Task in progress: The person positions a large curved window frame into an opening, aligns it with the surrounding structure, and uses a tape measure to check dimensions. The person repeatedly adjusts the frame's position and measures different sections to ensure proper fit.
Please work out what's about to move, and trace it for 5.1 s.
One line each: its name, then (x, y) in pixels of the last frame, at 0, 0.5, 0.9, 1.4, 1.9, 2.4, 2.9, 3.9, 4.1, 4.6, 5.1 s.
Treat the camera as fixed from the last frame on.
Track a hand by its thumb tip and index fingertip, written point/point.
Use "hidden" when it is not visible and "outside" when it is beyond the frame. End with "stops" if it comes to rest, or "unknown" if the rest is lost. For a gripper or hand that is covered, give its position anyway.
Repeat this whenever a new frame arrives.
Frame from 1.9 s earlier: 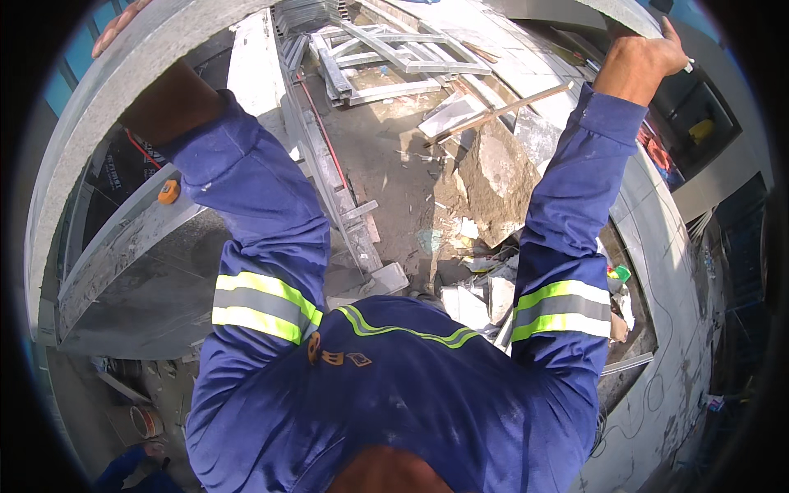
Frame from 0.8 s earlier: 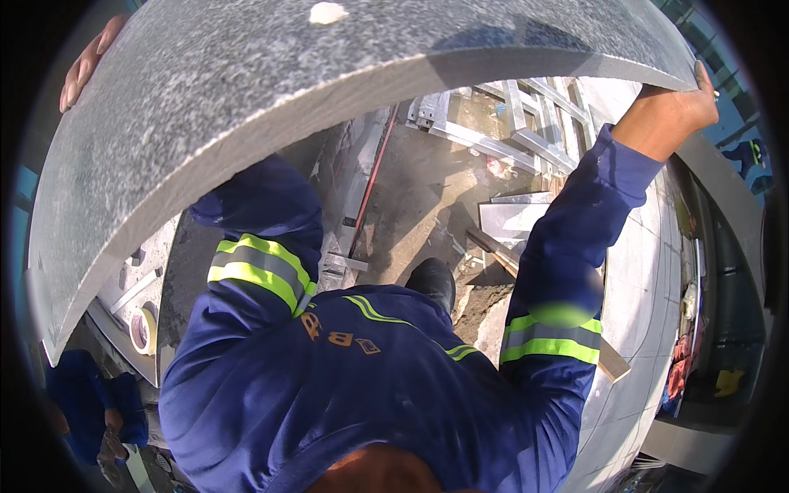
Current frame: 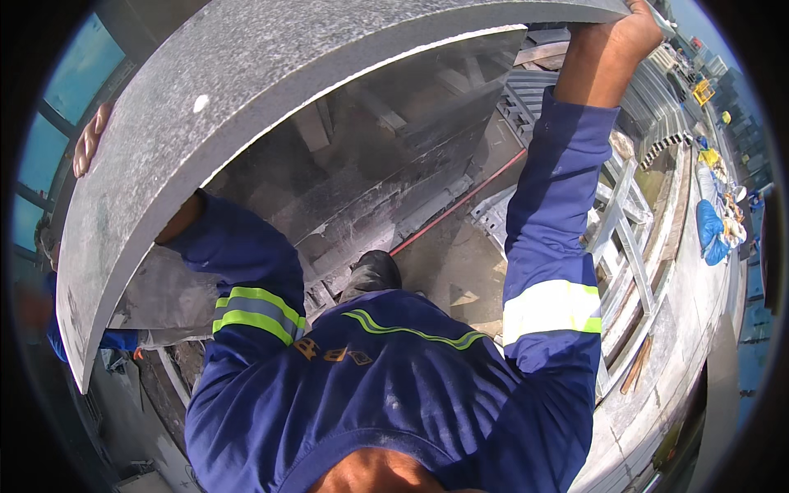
long gray granite slab: (247, 80) (275, 31) (294, 38) (304, 48) (309, 77) (297, 83) (281, 91) (219, 112) (207, 111) (235, 109) (235, 137)
left hand: (72, 179)/(79, 180) (106, 160)/(113, 158) (142, 132)/(146, 133) (114, 170)/(120, 178) (107, 217)/(113, 227) (127, 207)/(132, 216) (145, 190)/(150, 193) (167, 175)/(178, 155) (169, 173)/(178, 155) (173, 186)/(184, 164) (178, 90)/(180, 112)
right hand: (638, 3)/outside outside outside outside outside/(387, 9) (369, 8)/(378, 21) (358, 18)/(370, 27) (367, 14)/(372, 30) (348, 25)/(337, 3) (332, 46)/(339, 28) (350, 46)/(348, 34)

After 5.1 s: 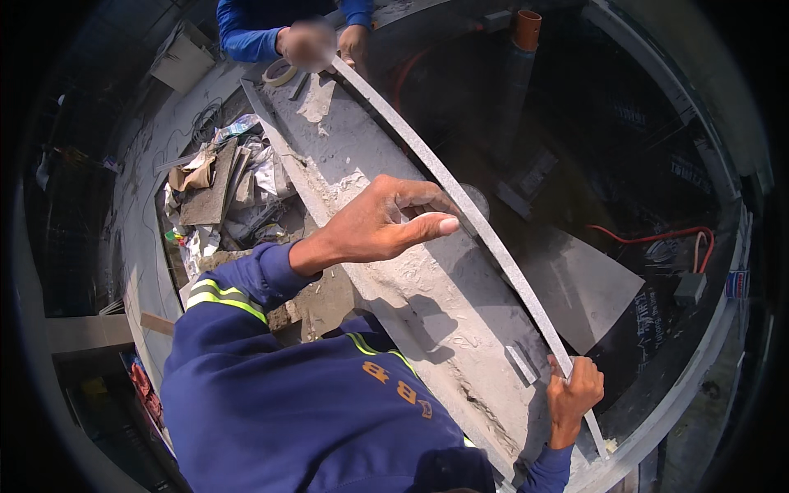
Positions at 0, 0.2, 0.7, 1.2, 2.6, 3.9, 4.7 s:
long gray granite slab: (481, 228) (478, 221) (485, 216) (521, 306) (514, 311) (563, 347) (575, 385)
left hand: (455, 238)/(454, 214) (470, 248)/(502, 207) (466, 226)/(469, 189) (425, 190)/(431, 156) (404, 171)/(411, 139) (592, 322)/(558, 288) (587, 383)/(561, 380)
right hand: (558, 369)/(569, 373) (557, 359)/(572, 371) (552, 362)/(570, 374) (540, 358)/(556, 360) (543, 355)/(554, 358) (596, 446)/(609, 445) (602, 448)/(612, 459)

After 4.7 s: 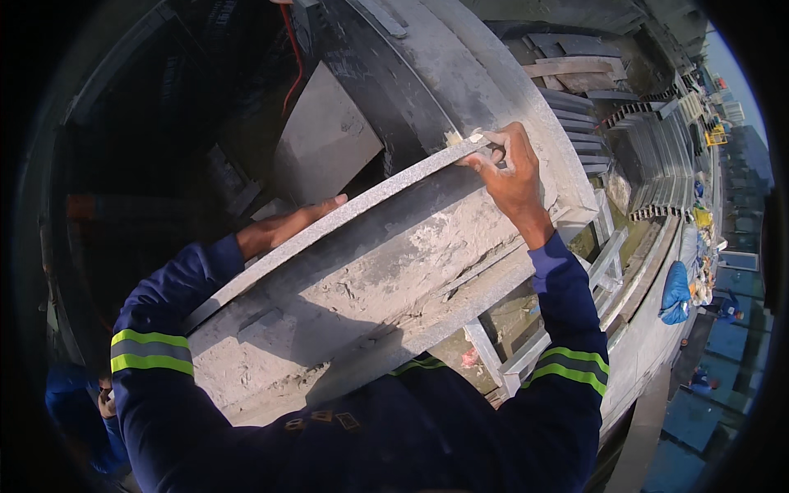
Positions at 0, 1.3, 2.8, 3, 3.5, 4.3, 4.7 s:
long gray granite slab: (333, 222) (359, 230) (339, 212) (329, 215) (312, 206) (275, 226) (272, 225)
left hand: (341, 197)/(356, 217) (348, 202)/(349, 228) (320, 217)/(331, 234) (310, 216)/(320, 233) (305, 225)/(309, 241) (228, 294)/(208, 265) (231, 286)/(208, 257)
right hand: (461, 160)/(487, 139) (467, 181)/(490, 154) (452, 162)/(475, 143) (495, 157)/(509, 138) (509, 205)/(527, 192) (519, 197)/(541, 181) (520, 190)/(541, 164)

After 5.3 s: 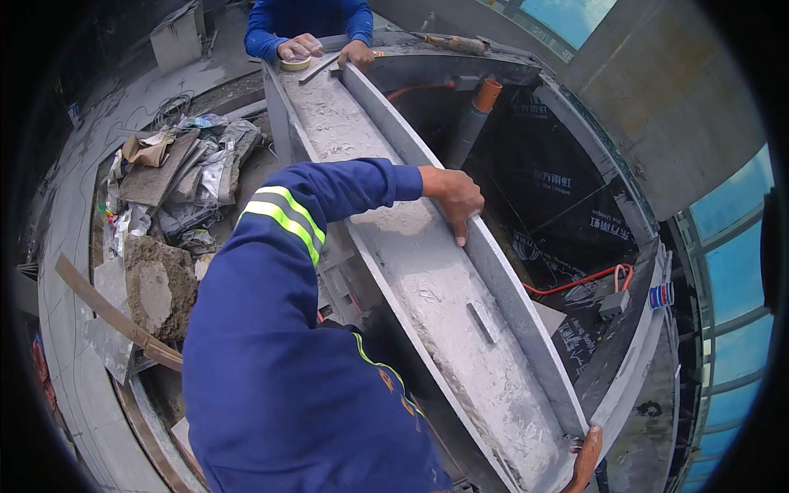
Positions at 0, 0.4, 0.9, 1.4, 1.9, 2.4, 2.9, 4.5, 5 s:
long gray granite slab: (481, 246) (464, 215) (512, 306) (494, 303) (510, 312) (511, 314) (481, 303) (457, 332) (451, 336)
left hand: (457, 243)/(468, 217) (442, 223)/(457, 197) (425, 203)/(445, 180) (440, 222)/(461, 207) (432, 221)/(454, 200) (438, 234)/(456, 206) (389, 179)/(433, 157) (365, 184)/(385, 162) unknown
right hand: (595, 427)/(592, 423) (589, 421)/(598, 416) (585, 444)/(589, 440) (570, 438)/(594, 425) (570, 430)/(584, 423) (571, 423)/(580, 424) (566, 471)/(571, 473) (534, 443)/(551, 422) (538, 450)/(543, 450)

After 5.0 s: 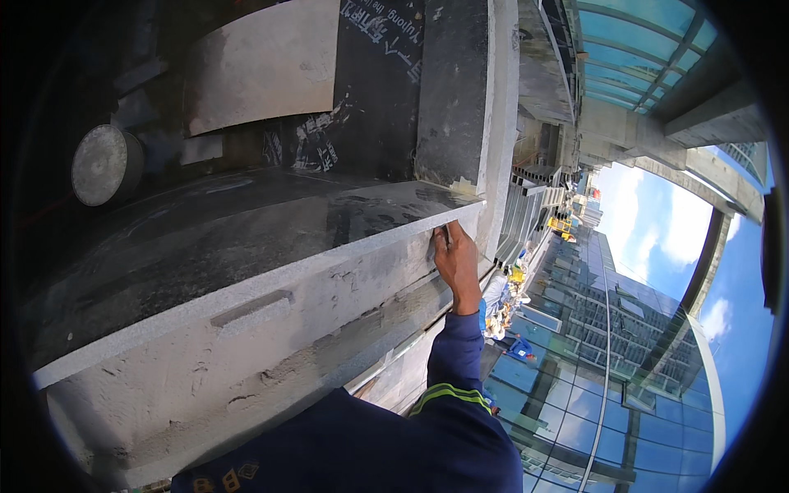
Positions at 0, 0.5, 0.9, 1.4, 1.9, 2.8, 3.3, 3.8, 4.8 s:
long gray granite slab: (232, 215) (235, 228) (212, 138) (184, 73) (435, 214) (369, 235) (273, 233) (65, 207) (65, 207)
right hand: (438, 233)/(442, 225) (478, 224)/(479, 212) (474, 183)/(464, 165) (518, 262)/(517, 249) (477, 237)/(465, 219) (443, 260)/(454, 244) (458, 244)/(445, 224) (512, 277)/(506, 263) (407, 259)/(385, 228)

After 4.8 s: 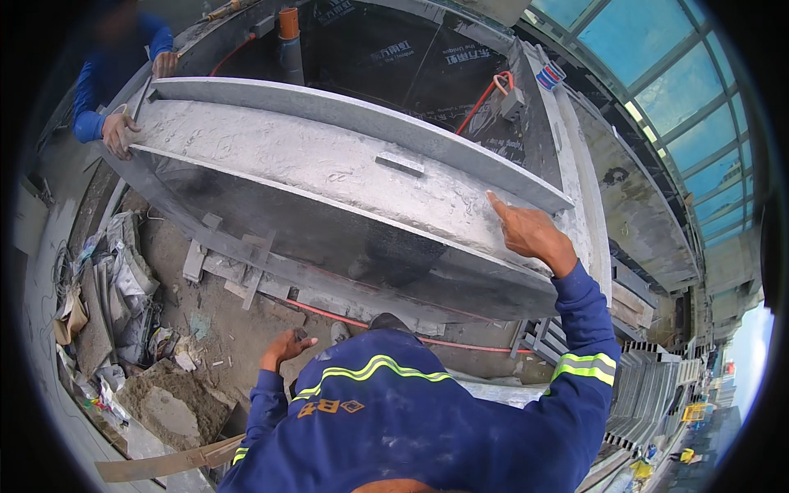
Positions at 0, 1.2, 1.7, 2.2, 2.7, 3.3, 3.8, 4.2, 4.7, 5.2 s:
left hand: (315, 342)/(301, 337) (144, 245)/(147, 256) (137, 156)/(138, 156) (153, 108)/(154, 105) (79, 136)/(82, 135) (229, 330)/(230, 335) (222, 317)/(229, 322) (235, 328)/(239, 335) (234, 326)/(238, 333) (230, 302)/(233, 308)
right hand: (513, 227)/(495, 194) (451, 136)/(430, 103) (413, 119)/(405, 81) (512, 240)/(520, 229) (486, 194)/(490, 177) (544, 311)/(548, 304) (502, 363)/(497, 364) (456, 358)/(449, 360) (456, 349)/(449, 354) (549, 370)/(541, 366)

